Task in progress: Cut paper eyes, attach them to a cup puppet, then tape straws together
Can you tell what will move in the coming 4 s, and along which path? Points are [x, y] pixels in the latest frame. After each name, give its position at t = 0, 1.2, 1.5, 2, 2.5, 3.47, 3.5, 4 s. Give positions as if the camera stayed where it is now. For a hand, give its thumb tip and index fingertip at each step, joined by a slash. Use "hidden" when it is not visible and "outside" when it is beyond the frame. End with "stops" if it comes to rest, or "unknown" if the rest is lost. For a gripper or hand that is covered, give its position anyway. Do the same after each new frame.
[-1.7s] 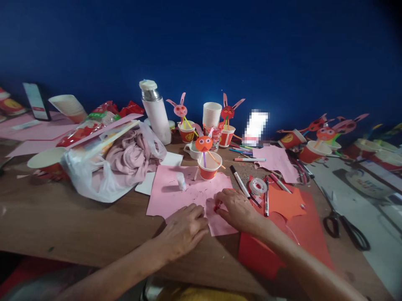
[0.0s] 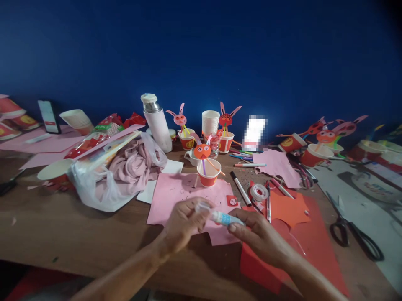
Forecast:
white glue tube with blue label: [226, 219] [228, 221] [230, 223] [230, 225] [229, 224] [265, 204] [262, 207] [244, 227]
clear glue cap: [205, 210] [211, 211] [214, 214] [214, 214] [211, 213] [202, 231] [202, 237] hidden
left hand: [203, 204]/[206, 205] [223, 216]/[224, 213] [227, 220]/[226, 216] [228, 223]/[227, 218] [225, 221]/[224, 218] [217, 232]/[224, 226] [215, 234]/[224, 231] [223, 254]/[231, 242]
right hand: [233, 224]/[232, 234] [239, 230]/[234, 240] [242, 216]/[240, 248] [243, 217]/[244, 254] [241, 216]/[240, 252] [261, 208]/[258, 202] [260, 209]/[257, 203] [239, 227]/[240, 223]

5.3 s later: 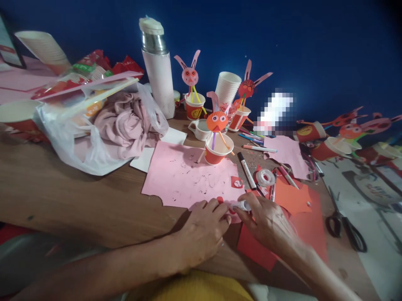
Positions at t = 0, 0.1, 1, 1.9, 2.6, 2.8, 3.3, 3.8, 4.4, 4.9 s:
white glue tube with blue label: [240, 206] [240, 208] [243, 209] [250, 202] [244, 218] [243, 218] [243, 204] [239, 202] [242, 199] [232, 198]
small red paper circle: [232, 210] [232, 210] [232, 210] [234, 205] [223, 214] [221, 214] [206, 197] stops
left hand: [226, 234]/[230, 218] [225, 234]/[230, 218] [225, 234]/[229, 221] [223, 241]/[227, 225] [220, 210]/[217, 218] [218, 210]/[216, 220] [203, 195]/[198, 204] [204, 192]/[207, 189] [205, 195]/[208, 198] [205, 220]/[215, 214]
right hand: [239, 205]/[241, 205] [238, 206]/[241, 206] [239, 206]/[241, 206] [249, 203]/[248, 203] [243, 220]/[241, 216] [243, 222]/[241, 218] [241, 207]/[238, 204] [237, 205]/[234, 202] [238, 201]/[237, 197] [230, 198]/[231, 198]

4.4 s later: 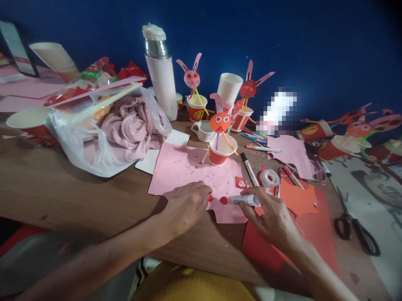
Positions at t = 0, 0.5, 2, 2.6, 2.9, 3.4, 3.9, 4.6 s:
white glue tube with blue label: [246, 200] [236, 198] [232, 193] [231, 194] [230, 192] [234, 196] [241, 188] [251, 192]
left hand: [208, 196]/[211, 199] [208, 221]/[219, 215] [212, 222]/[218, 214] [212, 221]/[218, 214] [212, 221]/[219, 213] [212, 221]/[219, 214] [211, 221]/[219, 215] [226, 201]/[232, 203]
right hand: [242, 202]/[241, 197] [233, 199]/[235, 198] [227, 194]/[230, 194] [227, 195]/[230, 194] [227, 195]/[229, 194] [228, 197]/[230, 195] [237, 187]/[238, 189] [253, 185]/[248, 192]

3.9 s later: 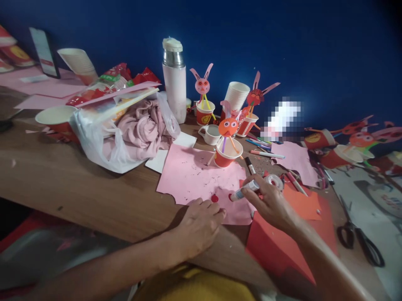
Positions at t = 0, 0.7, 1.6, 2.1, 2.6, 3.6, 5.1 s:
white glue tube with blue label: [246, 190] [255, 194] [274, 182] [277, 182] [260, 187] [261, 197] [194, 162]
clear glue cap: hidden [220, 208] hidden hidden [242, 179] [254, 191] hidden
left hand: [216, 222]/[224, 216] [232, 201]/[238, 203] [232, 201]/[230, 204] [243, 180]/[245, 174] [242, 164]/[251, 166] [259, 177]/[262, 178] [203, 159]/[200, 149]
right hand: [243, 189]/[243, 192] [259, 187]/[254, 194] [284, 176]/[278, 185] [285, 179]/[277, 181] [262, 193]/[257, 183] [256, 201]/[252, 192] [229, 204]/[227, 201]

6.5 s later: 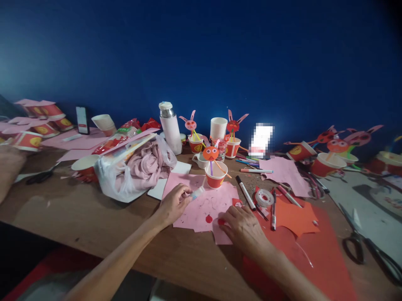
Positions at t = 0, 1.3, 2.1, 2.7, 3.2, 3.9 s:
white glue tube with blue label: [196, 194] [180, 184] [184, 189] [200, 201] [186, 187] [192, 184]
clear glue cap: [201, 190] [183, 193] [182, 194] [205, 205] [192, 193] [194, 193]
left hand: [191, 196]/[192, 195] [182, 191]/[181, 187] [173, 210]/[181, 204] [193, 207]/[204, 196] [188, 192]/[189, 190] [192, 191]/[193, 191]

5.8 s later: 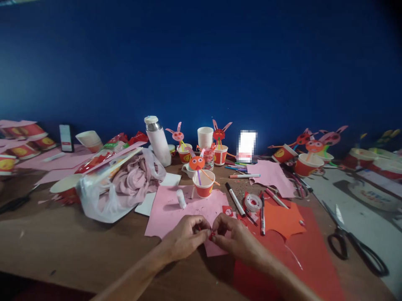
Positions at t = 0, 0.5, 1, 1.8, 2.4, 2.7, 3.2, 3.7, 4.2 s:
small red paper circle: [213, 236] [218, 217] [226, 208] [228, 199] [230, 183] [227, 181] [220, 186] stops
left hand: [208, 234]/[210, 236] [217, 212]/[216, 219] [222, 204]/[224, 202] [225, 194]/[219, 185] [223, 193]/[219, 184] [225, 193]/[221, 184] [224, 194]/[221, 183] [223, 193]/[221, 183] [223, 190]/[221, 187]
right hand: [215, 236]/[214, 236] [220, 222]/[217, 215] [231, 207]/[228, 210] [233, 202]/[230, 206] [233, 180]/[232, 184] [230, 180]/[230, 184] [225, 184]/[224, 188] [224, 184]/[221, 185] [223, 186]/[219, 186]

